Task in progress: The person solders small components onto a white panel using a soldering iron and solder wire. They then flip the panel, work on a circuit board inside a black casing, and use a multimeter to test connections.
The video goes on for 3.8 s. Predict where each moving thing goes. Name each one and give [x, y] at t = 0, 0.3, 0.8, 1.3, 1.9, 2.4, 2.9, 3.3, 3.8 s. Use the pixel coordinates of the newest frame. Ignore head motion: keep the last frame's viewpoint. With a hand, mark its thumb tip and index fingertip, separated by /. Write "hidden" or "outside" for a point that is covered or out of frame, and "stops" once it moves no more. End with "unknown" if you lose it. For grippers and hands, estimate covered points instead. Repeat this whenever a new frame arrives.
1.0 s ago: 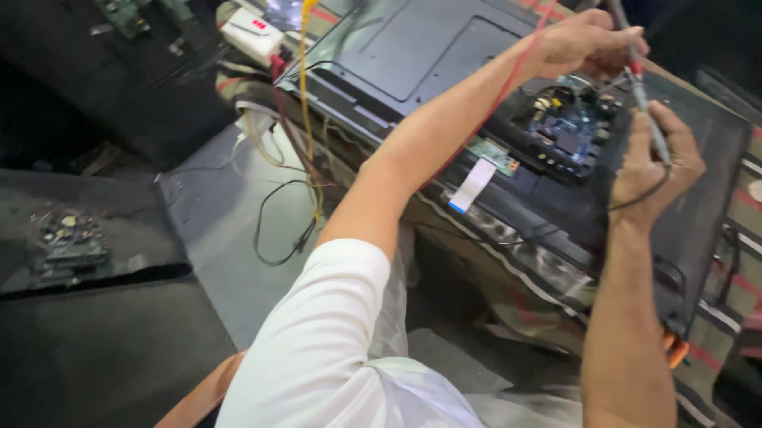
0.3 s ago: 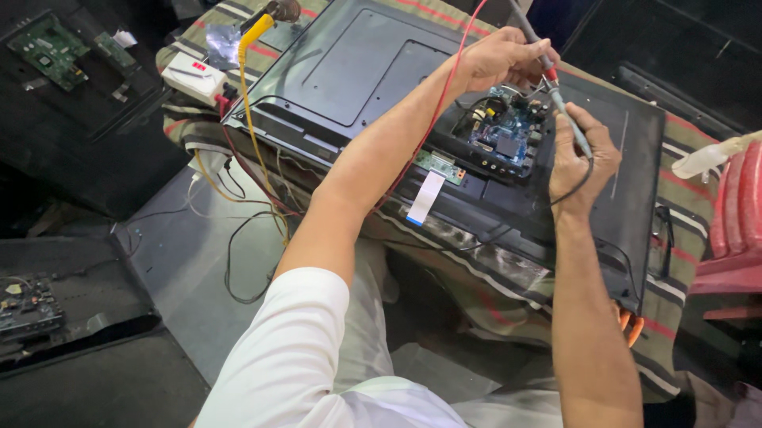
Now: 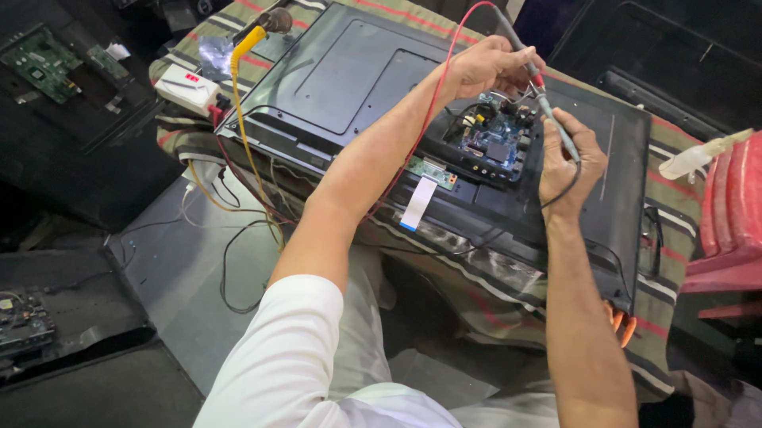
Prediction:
red multimeter probe with red lead: [519, 48] [515, 44] [511, 38] [509, 34] [513, 34] [487, 223] [393, 274] [318, 314] hidden
grey multimeter probe with black lead: [561, 131] [611, 131] [589, 163] [582, 165] [582, 165] [582, 165] [565, 222] hidden hidden
thin white wire pair: [523, 94] [524, 95] [522, 87] [525, 83] [526, 82] [518, 86] [515, 81] [518, 77] [509, 80]
left hand: [540, 46]/[550, 67] [538, 46]/[547, 68] [531, 37]/[543, 57] [532, 34]/[544, 53] [532, 30]/[543, 48] [498, 227]/[490, 208] [503, 251]/[510, 238] [331, 303]/[330, 296] [292, 304]/[294, 296]
right hand: [552, 122]/[559, 112] [599, 123]/[596, 113] [580, 172]/[578, 156] [543, 97]/[549, 98] [531, 80]/[535, 90] [530, 73]/[533, 75] [521, 64]/[524, 65] [526, 61]/[529, 63] [518, 63]/[521, 67]

